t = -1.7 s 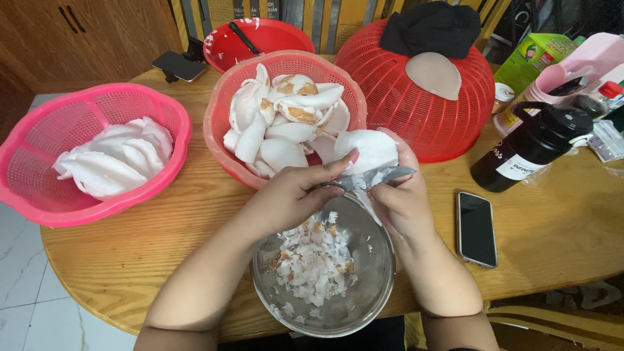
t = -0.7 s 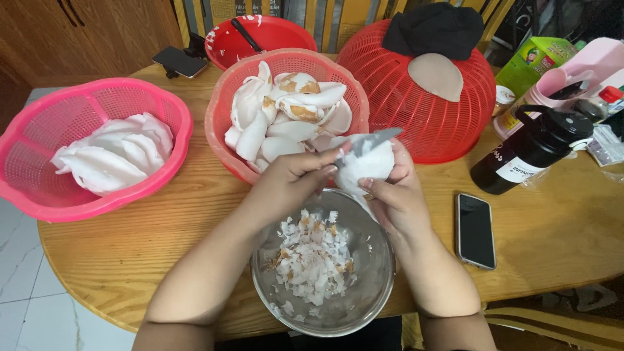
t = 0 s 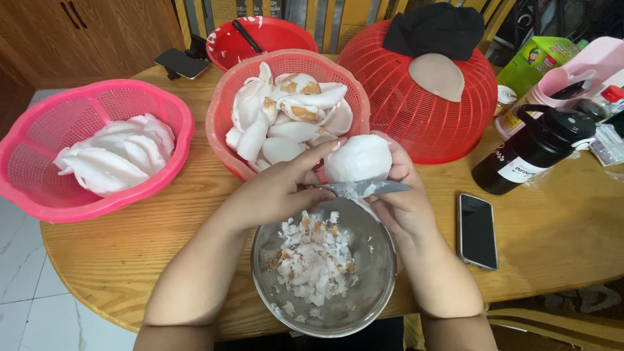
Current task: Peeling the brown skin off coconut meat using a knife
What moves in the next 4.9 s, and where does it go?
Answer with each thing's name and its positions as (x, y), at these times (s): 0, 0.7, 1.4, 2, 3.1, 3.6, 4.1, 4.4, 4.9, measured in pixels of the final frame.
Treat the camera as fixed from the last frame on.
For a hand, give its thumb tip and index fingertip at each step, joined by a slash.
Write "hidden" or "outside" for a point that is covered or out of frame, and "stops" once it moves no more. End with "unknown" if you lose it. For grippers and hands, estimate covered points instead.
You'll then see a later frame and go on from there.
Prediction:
small knife with orange handle: (351, 189) (349, 174) (343, 192) (335, 165) (348, 191) (351, 185) (352, 181) (346, 176) (350, 195)
curved piece of white coconut meat: (359, 164) (355, 172) (350, 172) (351, 183) (355, 177) (354, 176) (356, 178) (357, 189) (357, 183)
left hand: (331, 196)/(339, 137) (326, 186)/(341, 149) (319, 195)/(333, 158) (314, 174)/(332, 162) (326, 196)/(343, 156) (332, 193)/(346, 157) (331, 187)/(343, 159) (325, 186)/(341, 167) (330, 194)/(353, 158)
right hand: (364, 188)/(377, 137) (362, 187)/(371, 144) (359, 198)/(356, 143) (355, 203)/(354, 154) (361, 206)/(355, 153) (359, 203)/(358, 152) (354, 205)/(351, 153) (353, 208)/(349, 177) (358, 207)/(356, 162)

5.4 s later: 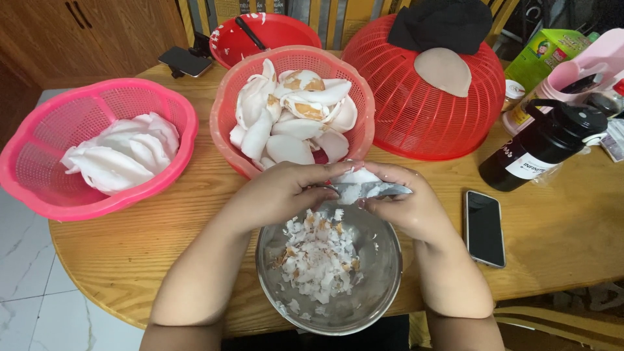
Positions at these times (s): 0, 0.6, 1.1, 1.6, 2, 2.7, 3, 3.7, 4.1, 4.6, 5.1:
small knife with orange handle: (354, 190) (353, 186) (352, 172) (369, 184) (374, 181) (368, 163) (350, 149) (362, 197) (354, 197) (354, 191) (352, 198)
curved piece of white coconut meat: (358, 182) (357, 175) (370, 158) (408, 145) (419, 148) (411, 150) (395, 159) (366, 165) (355, 178) (356, 181) (356, 185)
left hand: (336, 190)/(356, 161) (334, 186)/(353, 164) (331, 180)/(350, 163) (347, 196)/(363, 149) (350, 190)/(363, 153) (346, 176)/(358, 151) (326, 164)/(337, 141) (339, 204)/(364, 149) (330, 203)/(351, 153) (330, 198)/(348, 162) (331, 200)/(352, 161)
right hand: (356, 206)/(355, 166) (359, 202)/(357, 168) (355, 189)/(358, 187) (375, 168)/(369, 159) (382, 159)/(376, 163) (371, 169)/(368, 172) (361, 177)/(352, 176) (371, 188)/(379, 160) (368, 198)/(368, 165) (367, 201)/(369, 170) (367, 204)/(365, 175)

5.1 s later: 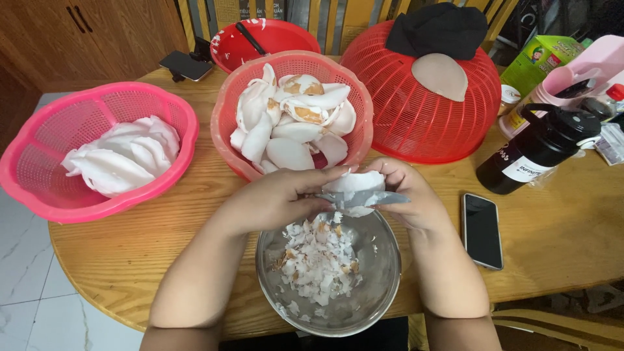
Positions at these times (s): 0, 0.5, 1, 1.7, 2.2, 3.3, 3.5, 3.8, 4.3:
small knife with orange handle: (351, 199) (348, 194) (350, 187) (347, 173) (333, 219) (315, 203) (323, 213) (327, 226) (329, 225)
curved piece of white coconut meat: (355, 187) (352, 193) (353, 197) (364, 182) (341, 199) (337, 192) (338, 192) (330, 204) (329, 207)
left hand: (330, 201)/(351, 163) (330, 201)/(347, 174) (335, 194)/(351, 175) (325, 197)/(349, 185) (316, 228)/(327, 195) (299, 217)/(310, 193) (305, 225)/(318, 205) (311, 229)/(326, 206) (312, 228)/(326, 214)
right hand: (365, 206)/(363, 177) (358, 207)/(358, 179) (356, 206)/(356, 176) (377, 169)/(371, 161) (356, 203)/(357, 195) (339, 213)/(337, 189) (340, 218)/(338, 195) (330, 233)/(330, 209) (330, 239)/(331, 219)

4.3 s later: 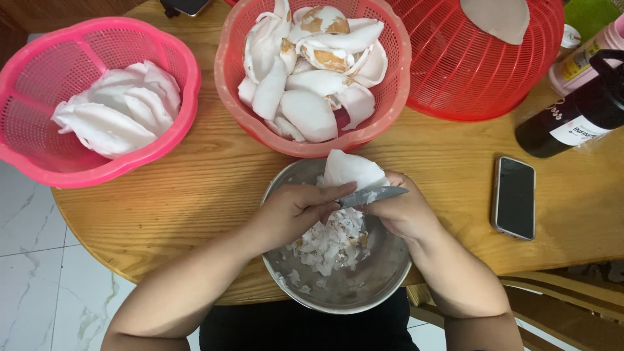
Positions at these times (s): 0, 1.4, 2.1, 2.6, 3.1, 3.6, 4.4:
small knife with orange handle: (356, 198) (325, 153) (333, 194) (356, 174) (353, 180) (358, 186) (343, 167)
curved piece of white coconut meat: (353, 175) (374, 161) (371, 160) (370, 154) (366, 161) (362, 172) (359, 180)
left hand: (336, 201)/(354, 185) (320, 185)/(332, 141) (294, 196)/(315, 192) (298, 189)/(314, 168) (302, 180)/(306, 172) (307, 174)/(311, 173) (293, 168)/(295, 162)
right hand: (353, 210)/(356, 187) (400, 161)/(378, 138) (403, 153)/(371, 138) (379, 174)/(370, 136) (369, 190)/(373, 155) (356, 196)/(362, 162) (350, 203)/(355, 182)

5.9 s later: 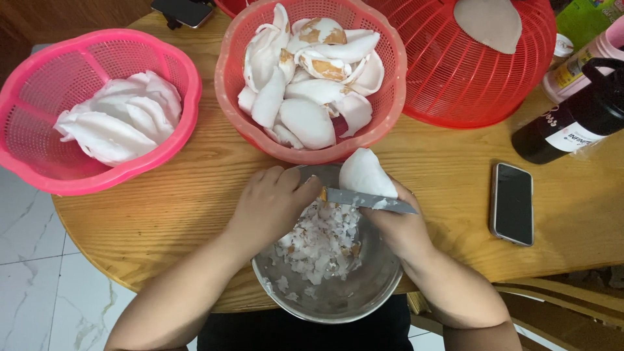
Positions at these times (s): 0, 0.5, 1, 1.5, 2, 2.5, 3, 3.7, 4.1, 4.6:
small knife with orange handle: (356, 199) (356, 203) (350, 196) (348, 186) (350, 187) (352, 191) (345, 181) (350, 196) (351, 194) (334, 163)
curved piece of white coconut meat: (367, 178) (352, 186) (364, 179) (344, 203) (362, 184) (363, 181) (356, 192) (370, 174) (366, 176) (353, 196)
left hand: (307, 188)/(313, 187) (307, 186)/(314, 186) (302, 187)/(307, 185) (302, 181)/(308, 175) (302, 183)/(309, 180) (302, 182)/(310, 180) (297, 176)/(302, 173) (300, 185)/(303, 185) (300, 182)/(307, 184) (286, 172)/(292, 168)
right hand: (354, 207)/(360, 177) (336, 211)/(343, 182) (352, 209)/(354, 185) (331, 224)/(334, 204) (348, 207)/(346, 191) (355, 204)/(354, 186) (349, 214)/(347, 202) (362, 202)/(368, 177) (358, 204)/(362, 177) (345, 207)/(345, 187)

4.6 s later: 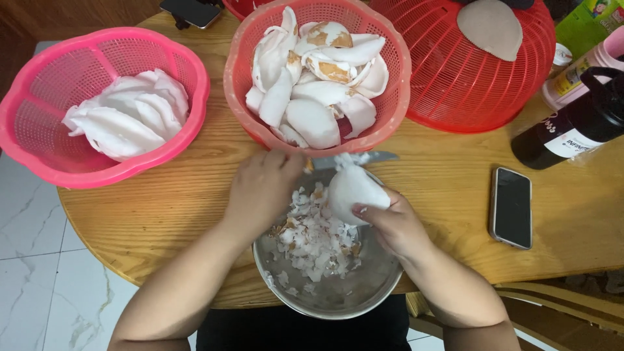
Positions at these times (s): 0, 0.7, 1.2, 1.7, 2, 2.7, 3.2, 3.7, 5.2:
small knife with orange handle: (339, 161) (354, 191) (353, 184) (351, 191) (350, 186) (346, 177) (346, 175) (349, 179) (351, 188)
curved piece of white coconut meat: (357, 194) (369, 169) (364, 173) (367, 171) (361, 171) (369, 185) (363, 186) (368, 173) (371, 173)
left hand: (293, 169)/(299, 165) (303, 179)/(311, 181) (304, 176)/(311, 175) (302, 183)/(308, 182) (300, 177)/(308, 176) (298, 180)/(305, 175) (298, 181)/(302, 177) (299, 183)/(308, 178) (299, 179)/(309, 177)
right hand: (349, 204)/(349, 185) (365, 205)/(374, 175) (361, 199)/(366, 181) (357, 202)/(362, 174) (356, 205)/(362, 188) (394, 181)/(376, 164) (374, 186)/(358, 164) (380, 188)/(364, 160) (370, 208)/(371, 180)

